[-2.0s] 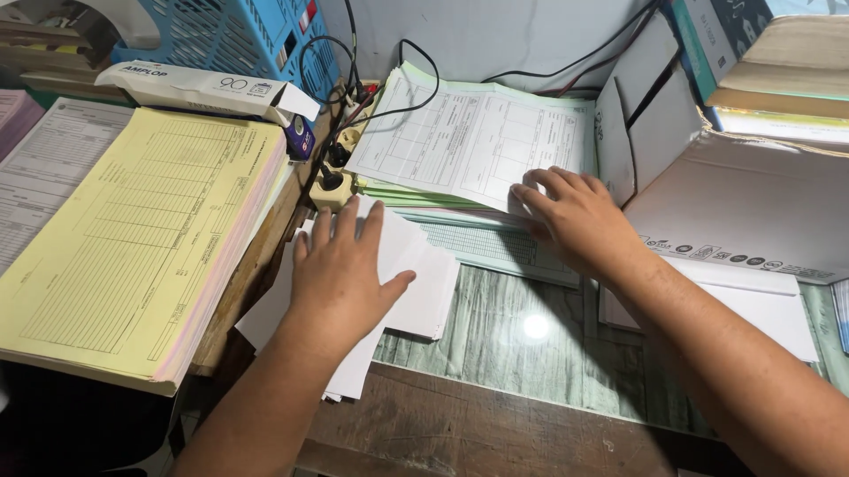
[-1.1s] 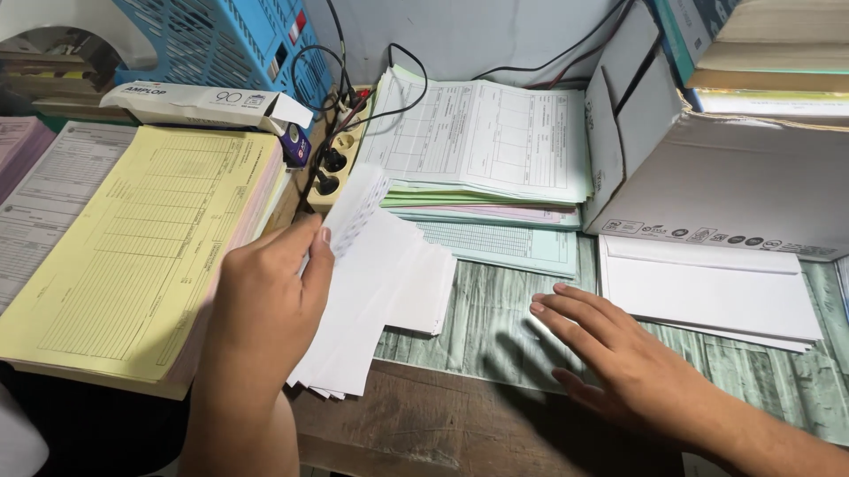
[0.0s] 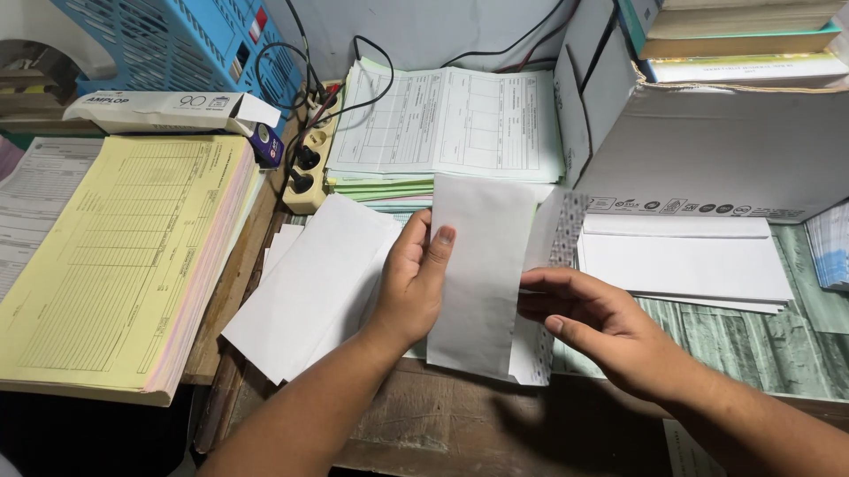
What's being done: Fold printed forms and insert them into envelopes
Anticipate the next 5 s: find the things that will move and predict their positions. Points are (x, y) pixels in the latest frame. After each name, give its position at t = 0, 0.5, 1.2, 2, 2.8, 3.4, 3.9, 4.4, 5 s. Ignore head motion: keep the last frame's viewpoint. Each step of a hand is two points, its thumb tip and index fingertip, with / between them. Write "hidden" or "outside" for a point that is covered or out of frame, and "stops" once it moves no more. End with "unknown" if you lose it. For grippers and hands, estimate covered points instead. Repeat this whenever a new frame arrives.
white envelope: (494, 278) (501, 314) (500, 319) (497, 319) (514, 406) (542, 300) (544, 309) (611, 261) (688, 266)
green printed form: hidden hidden hidden (532, 305) (520, 298) (498, 276) (505, 289) (494, 279) (497, 285)
left hand: (448, 229)/(462, 224) (527, 320)/(468, 210) (521, 335)/(479, 216) (512, 316)/(471, 220) (490, 270)/(516, 274) (491, 251)/(493, 253) (499, 270)/(489, 278) (476, 256)/(489, 234) (481, 256)/(495, 240)
right hand: (547, 320)/(519, 283) (538, 309)/(529, 289) (534, 311)/(538, 278) (540, 300)/(528, 293) (606, 299)/(566, 258) (555, 283)/(567, 282) (561, 289)/(582, 298) (641, 252)/(659, 227) (713, 235)/(665, 214)

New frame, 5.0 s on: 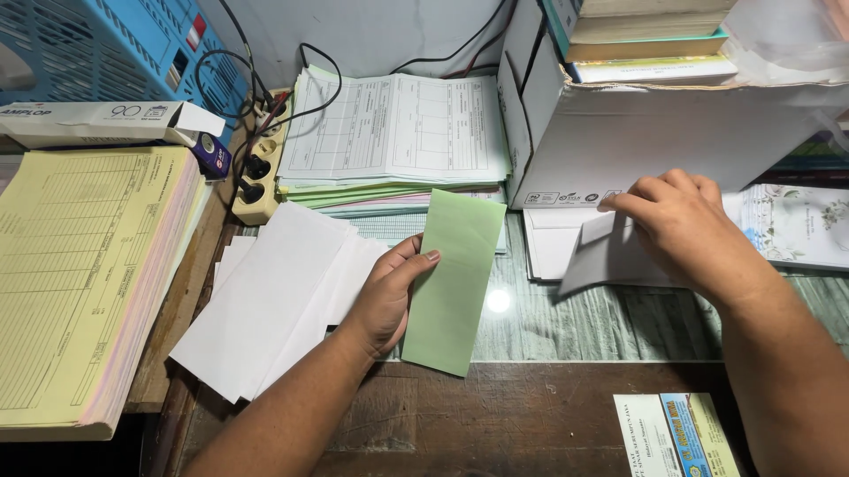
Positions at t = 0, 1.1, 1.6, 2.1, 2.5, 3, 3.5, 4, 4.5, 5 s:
white envelope: (626, 252) (641, 240) (639, 242) (621, 243) (613, 244) stops
green printed form: (454, 282) (454, 282) (454, 286) (455, 287) (454, 288) (462, 285) (475, 295) (511, 323) (510, 332) (503, 293)
left hand: (436, 255)/(450, 239) (437, 255)/(446, 250) (440, 256)/(446, 259) (441, 257)/(452, 255) (440, 257)/(451, 257) (450, 267)/(453, 255) (473, 277)/(455, 264) (487, 307)/(450, 274) (496, 315)/(478, 286) (443, 266)/(439, 246)
right hand: (646, 223)/(604, 206) (562, 279)/(544, 233) (538, 278)/(532, 238) (684, 204)/(719, 205) (663, 212)/(696, 203) (648, 207)/(668, 207) (502, 304)/(494, 280) (498, 313)/(507, 272) (493, 325)/(498, 278) (541, 286)/(526, 251)

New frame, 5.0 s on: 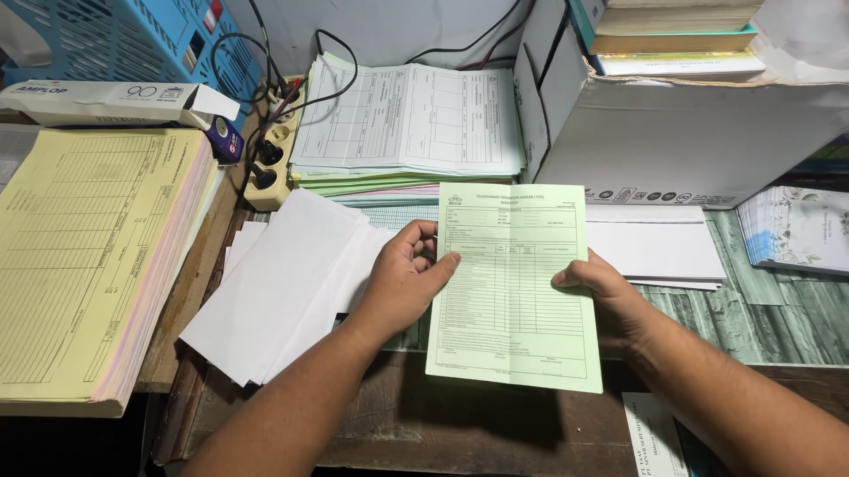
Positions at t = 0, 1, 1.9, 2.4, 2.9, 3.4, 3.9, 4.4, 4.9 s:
green printed form: (513, 286) (515, 260) (524, 377) (539, 363) (531, 369) (527, 365) (526, 339) (475, 166) (401, 140)
left hand: (454, 257)/(451, 237) (431, 233)/(429, 220) (410, 295)/(400, 225) (531, 423)/(538, 350) (518, 425)/(518, 320) (514, 397)/(459, 289) (481, 416)/(522, 370) (334, 162)/(355, 132) (312, 201)/(334, 178)
right hand: (553, 280)/(538, 245) (590, 222)/(576, 227) (630, 353)/(668, 354) (532, 403)/(515, 325) (552, 408)/(562, 312) outside/(543, 390) (661, 468)/(604, 380) (652, 102)/(610, 88) (490, 181)/(472, 171)

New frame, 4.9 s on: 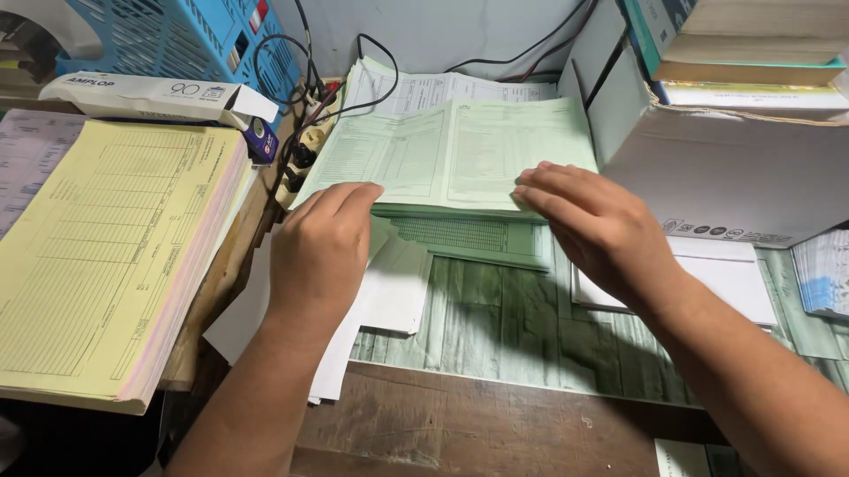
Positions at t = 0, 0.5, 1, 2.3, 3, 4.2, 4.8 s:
green printed form: (448, 156) (442, 132) stops
white envelope: (252, 311) (252, 311) (317, 261) (517, 315) (516, 315) (502, 286) (502, 295)
light blue grid form: hidden hidden hidden hidden (529, 296) (626, 315) (552, 336)
left hand: (351, 211)/(375, 190) (389, 273)/(330, 204) (364, 267)/(320, 198) (536, 330)/(461, 227) (531, 332)/(471, 225) (475, 267)/(456, 241) (521, 319)/(511, 276)
right hand: (540, 207)/(522, 194) (508, 187)/(491, 177) (506, 245)/(477, 211) (546, 318)/(526, 288) (535, 306)/(532, 306) (594, 272)/(563, 276) (550, 288)/(528, 261)

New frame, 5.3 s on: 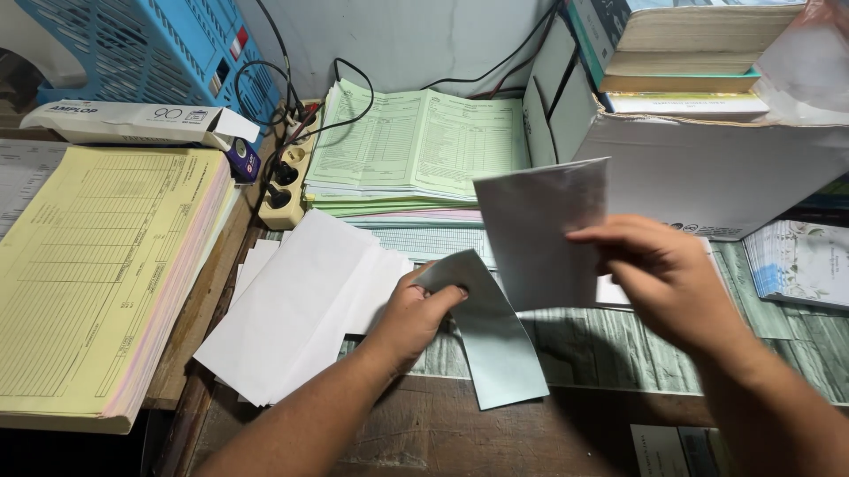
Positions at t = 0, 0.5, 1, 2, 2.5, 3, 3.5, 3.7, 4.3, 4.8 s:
white envelope: (544, 235) (649, 268) (633, 265) (639, 269) stops
light blue grid form: (488, 329) (469, 323) (470, 326) (489, 319) (511, 339) (508, 306) (519, 330) (539, 403) (566, 420) (548, 404)
left hand: (463, 290)/(473, 276) (460, 278)/(458, 279) (461, 280)/(465, 271) (483, 295)/(450, 253) (512, 327)/(487, 284) (455, 318)/(459, 303) (429, 300)/(432, 265) (420, 359)/(427, 287) outside/(563, 394) (531, 457)/(558, 382)
right hand: (606, 262)/(573, 236) (643, 254)/(625, 255) (608, 285)/(622, 294) (520, 315)/(520, 284) (510, 328)/(520, 300) (544, 289)/(547, 273) (652, 333)/(640, 308) (651, 403)/(645, 363) (653, 409)/(633, 318) (585, 415)/(596, 368)

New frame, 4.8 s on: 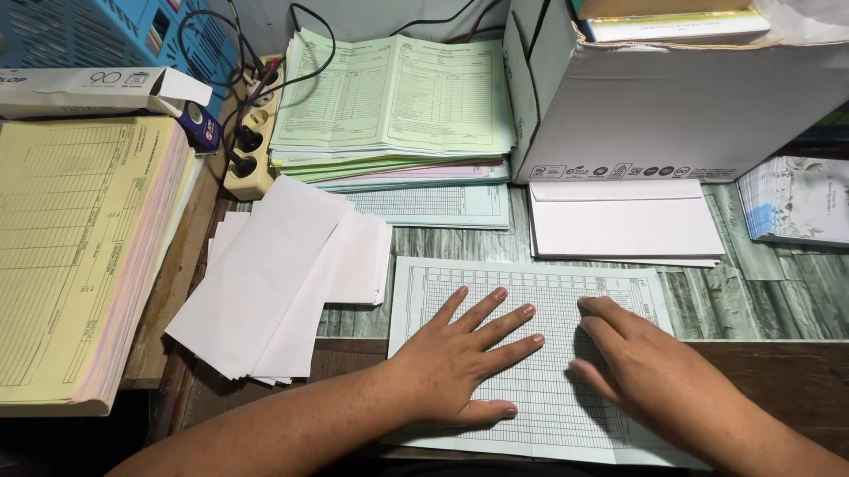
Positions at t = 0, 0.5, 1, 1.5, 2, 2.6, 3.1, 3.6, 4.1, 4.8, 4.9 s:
light blue grid form: (533, 360) (528, 355) (524, 355) (527, 357) (521, 351) (522, 352) (520, 354) (529, 356) (450, 316) (394, 95) (389, 109)
left hand: (515, 414)/(542, 339) (505, 416)/(520, 321) (489, 410)/(479, 300) (516, 393)/(495, 278) (508, 394)/(487, 279) (476, 385)/(450, 284) (464, 454)/(476, 351) (441, 453)/(473, 389) outside/(389, 268) (286, 214)/(290, 182) (302, 225)/(295, 194)
right hand: (571, 369)/(582, 322) (556, 410)/(562, 314) (557, 411)/(570, 310) (541, 372)/(550, 299) (540, 386)/(550, 287) (576, 396)/(605, 307) outside/(563, 365) (636, 458)/(597, 386) (645, 200)/(602, 174) (475, 159)/(452, 146) (474, 171)/(449, 160)

